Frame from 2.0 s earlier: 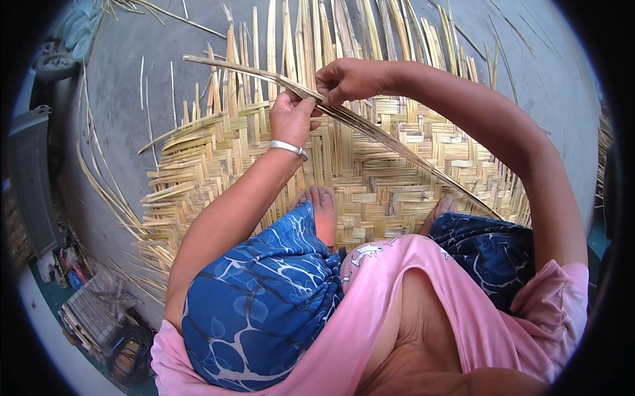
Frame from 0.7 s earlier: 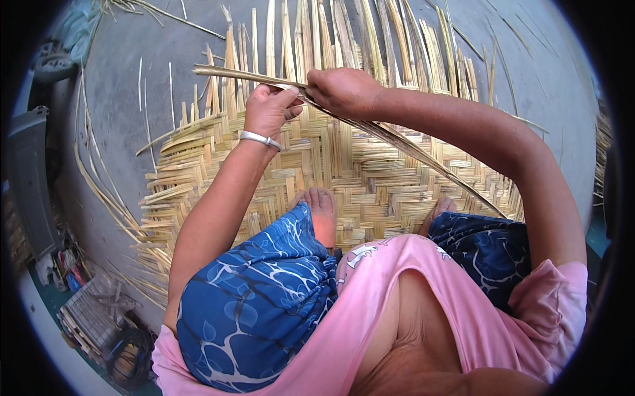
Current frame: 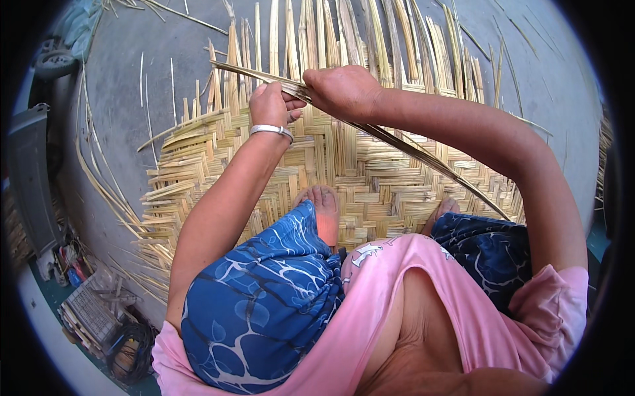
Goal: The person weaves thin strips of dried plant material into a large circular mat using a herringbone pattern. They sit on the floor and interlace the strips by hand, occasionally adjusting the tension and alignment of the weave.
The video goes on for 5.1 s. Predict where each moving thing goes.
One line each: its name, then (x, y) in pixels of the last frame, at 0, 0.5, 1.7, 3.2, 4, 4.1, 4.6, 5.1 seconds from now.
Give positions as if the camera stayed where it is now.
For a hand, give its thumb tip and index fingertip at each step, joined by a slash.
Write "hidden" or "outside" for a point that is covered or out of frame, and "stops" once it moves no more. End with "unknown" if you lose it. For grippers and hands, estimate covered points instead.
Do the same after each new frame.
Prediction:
long flattened dried reed strip: (365, 127) (372, 117) (382, 128) (383, 138) (383, 117) (381, 117) (402, 134) (422, 125)
left hand: (279, 85)/(288, 86) (298, 81)/(307, 85) (289, 84)/(298, 85) (278, 84)/(282, 87) (265, 77)/(278, 77) (299, 92)/(308, 71) (240, 54)/(244, 64) (217, 45)/(225, 56)
right hand: (317, 92)/(322, 87) (311, 90)/(309, 78) (311, 91)/(316, 86) (317, 98)/(326, 96) (316, 84)/(329, 97) (314, 86)/(325, 104) (394, 127)/(391, 123) (435, 138)/(432, 138)

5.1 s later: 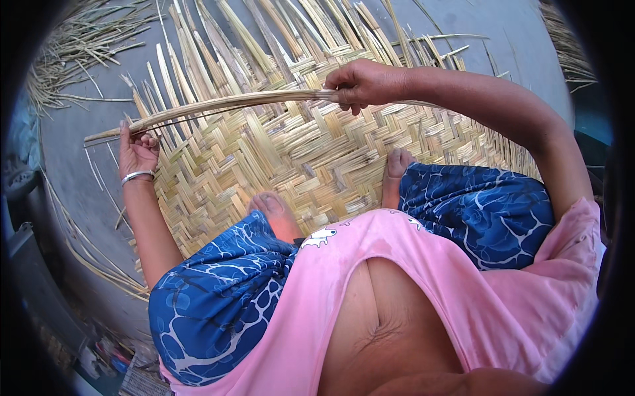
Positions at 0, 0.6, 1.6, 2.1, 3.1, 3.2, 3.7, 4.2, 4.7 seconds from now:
long flattened dried reed strip: (317, 95) (301, 84) (282, 108) (290, 119) (285, 116) (282, 114) (283, 79) (266, 98) (262, 98)
left hand: (123, 122)/(133, 126) (218, 90)/(223, 96) (215, 107)/(215, 117) (236, 119)/(238, 119) (222, 119)/(226, 123) (218, 119)/(222, 123) (185, 126)/(192, 123) (214, 110)/(221, 107) (215, 109)/(223, 107)
right hand: (334, 100)/(335, 101) (296, 83)/(301, 89) (284, 113)/(288, 98) (265, 120)/(274, 113) (283, 122)/(284, 121) (284, 119)/(285, 119) (288, 81)/(295, 82) (260, 105)/(271, 115) (255, 102)/(265, 113)

